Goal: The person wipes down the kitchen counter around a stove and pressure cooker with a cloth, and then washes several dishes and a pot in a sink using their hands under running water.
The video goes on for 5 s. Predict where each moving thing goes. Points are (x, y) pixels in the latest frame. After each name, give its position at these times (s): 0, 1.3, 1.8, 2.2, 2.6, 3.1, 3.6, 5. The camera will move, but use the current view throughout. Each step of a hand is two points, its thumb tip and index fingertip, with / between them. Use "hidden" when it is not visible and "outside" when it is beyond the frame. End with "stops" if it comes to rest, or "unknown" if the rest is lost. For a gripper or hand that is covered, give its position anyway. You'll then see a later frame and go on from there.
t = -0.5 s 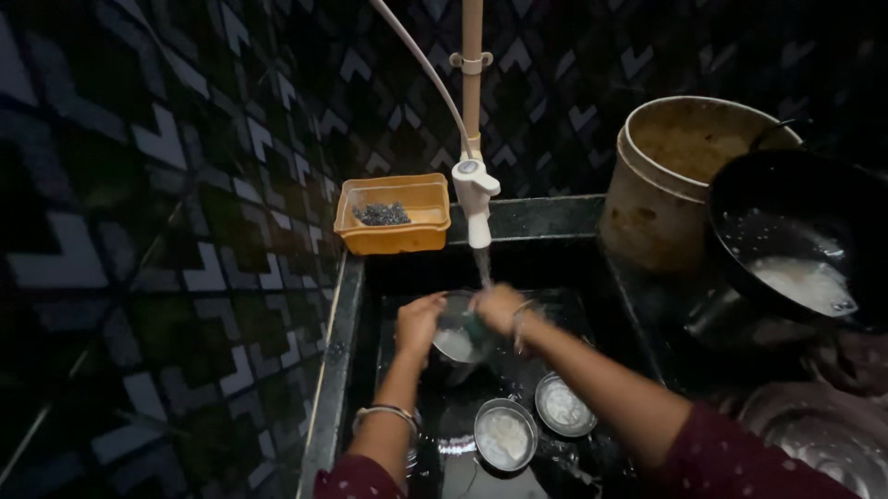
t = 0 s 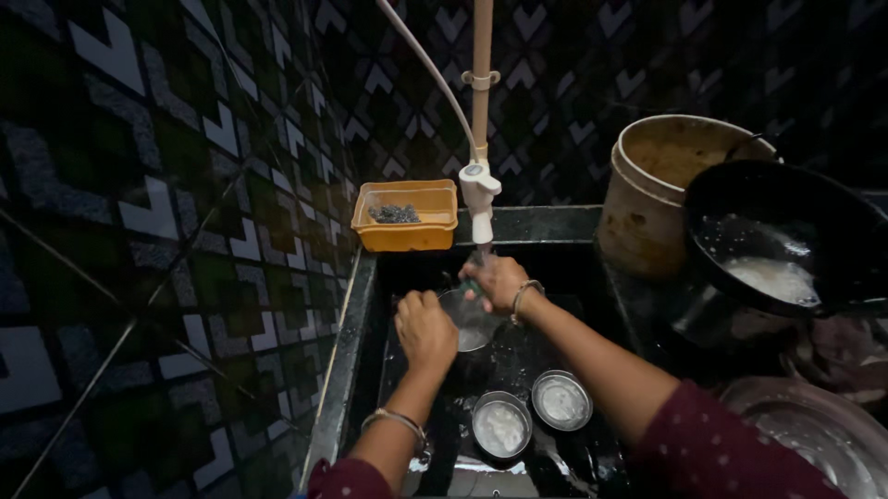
small steel pot: (468, 328) (494, 358) (482, 332) (483, 339) (516, 326) (502, 282) (516, 352) (475, 352)
green scrub pad: (475, 287) (407, 201) stops
white plastic tap handle: (480, 180) (467, 188) (475, 188) (477, 175) (535, 161) stops
left hand: (444, 310)/(434, 301) (471, 314)/(468, 324) (440, 293)/(445, 307) (471, 301)/(470, 299) (514, 286)/(510, 288) (516, 305)/(515, 302) (530, 321)/(518, 313) (488, 321)/(476, 306)
right hand: (464, 266)/(462, 276) (407, 205)/(455, 205) (427, 176)/(461, 194) (474, 194)/(468, 177) (666, 377)/(645, 365) (683, 461)/(658, 462) (705, 468)/(678, 472) (704, 448)/(685, 456)

